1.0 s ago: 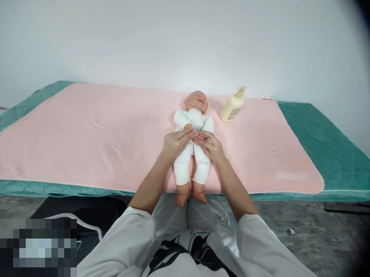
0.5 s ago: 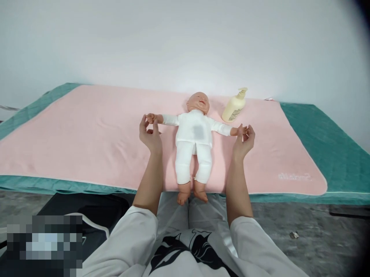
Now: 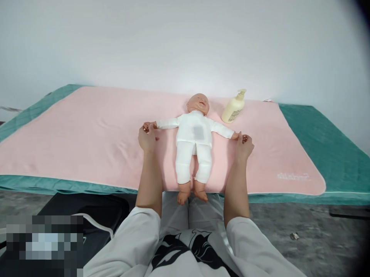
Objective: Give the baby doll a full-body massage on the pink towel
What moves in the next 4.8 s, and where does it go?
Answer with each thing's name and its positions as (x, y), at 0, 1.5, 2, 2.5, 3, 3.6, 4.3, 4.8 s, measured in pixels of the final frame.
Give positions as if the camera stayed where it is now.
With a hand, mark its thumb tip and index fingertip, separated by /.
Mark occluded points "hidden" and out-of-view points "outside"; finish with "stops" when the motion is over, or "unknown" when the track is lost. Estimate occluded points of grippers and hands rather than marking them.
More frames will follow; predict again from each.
left hand: (151, 125)/(149, 126) (193, 137)/(198, 134) (172, 125)/(165, 117) unknown
right hand: (242, 133)/(241, 135) (204, 142)/(201, 138) (230, 133)/(233, 128) (241, 134)/(241, 136) (242, 133)/(245, 132) (214, 139)/(219, 132) (201, 143)/(205, 132) (220, 135)/(228, 129)

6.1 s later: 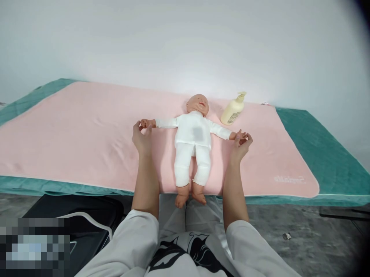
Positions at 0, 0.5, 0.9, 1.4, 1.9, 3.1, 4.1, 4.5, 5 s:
right hand: (239, 136)/(246, 133) (212, 140)/(216, 132) (202, 144)/(201, 137) (202, 144)/(201, 137) (216, 138)/(221, 132) (240, 136)/(242, 138) (202, 145)/(202, 140) (201, 145)/(203, 137) (228, 136)/(235, 130)

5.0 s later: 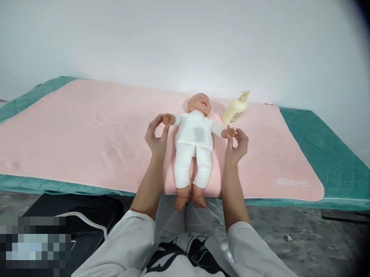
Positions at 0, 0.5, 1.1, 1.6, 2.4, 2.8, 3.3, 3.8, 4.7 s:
left hand: (168, 125)/(161, 115) (151, 128)/(143, 129) (153, 128)/(143, 123) (177, 128)/(172, 121) (194, 138)/(199, 137) (173, 127)/(167, 117) (156, 126)/(143, 126) (153, 124)/(142, 117) (196, 139)/(200, 133)
right hand: (230, 136)/(237, 130) (241, 136)/(242, 138) (242, 136)/(245, 136) (218, 141)/(223, 136) (204, 145)/(202, 139) (231, 137)/(236, 130) (242, 135)/(240, 138) (243, 135)/(246, 135) (207, 146)/(209, 137)

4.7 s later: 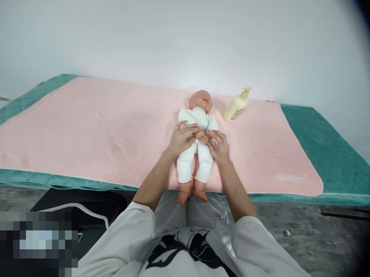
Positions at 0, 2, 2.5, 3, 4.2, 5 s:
left hand: (197, 135)/(201, 130) (152, 123)/(142, 119) (154, 127)/(144, 128) unknown
right hand: (208, 142)/(211, 133) (243, 133)/(244, 135) (239, 134)/(245, 140) (229, 124)/(256, 124) (216, 111)/(216, 106) (227, 109)/(236, 101)

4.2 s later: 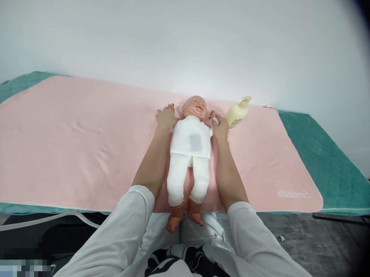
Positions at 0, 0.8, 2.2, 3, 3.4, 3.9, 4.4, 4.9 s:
left hand: (176, 120)/(172, 107) (166, 104)/(153, 88) (158, 152)/(149, 140) (171, 111)/(154, 94) (173, 113)/(167, 102) (174, 116)/(173, 113) (173, 110)/(168, 104) (158, 112)/(148, 106)
right hand: (213, 118)/(213, 113) (225, 119)/(236, 110) (224, 161)/(230, 154) (218, 121)/(225, 109) (215, 120)/(216, 110) (214, 119)/(212, 114) (214, 118)/(217, 110) (228, 126)/(235, 118)

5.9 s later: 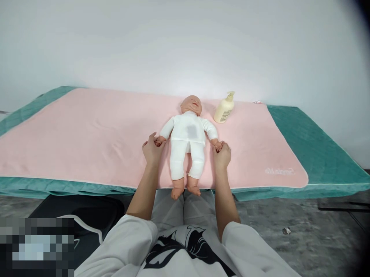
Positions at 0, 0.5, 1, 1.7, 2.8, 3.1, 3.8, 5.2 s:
left hand: (165, 142)/(157, 133) (158, 131)/(143, 126) (163, 110)/(144, 102) (173, 113)/(172, 112) (161, 110)/(149, 105) (160, 125)/(148, 120) (163, 141)/(152, 133) (174, 108)/(167, 100)
right hand: (215, 146)/(219, 142) (220, 131)/(225, 125) (212, 113)/(218, 104) (207, 108)/(206, 109) (220, 117)/(228, 111) (219, 131)/(228, 127) (216, 146)/(220, 140) (208, 109)/(209, 104)

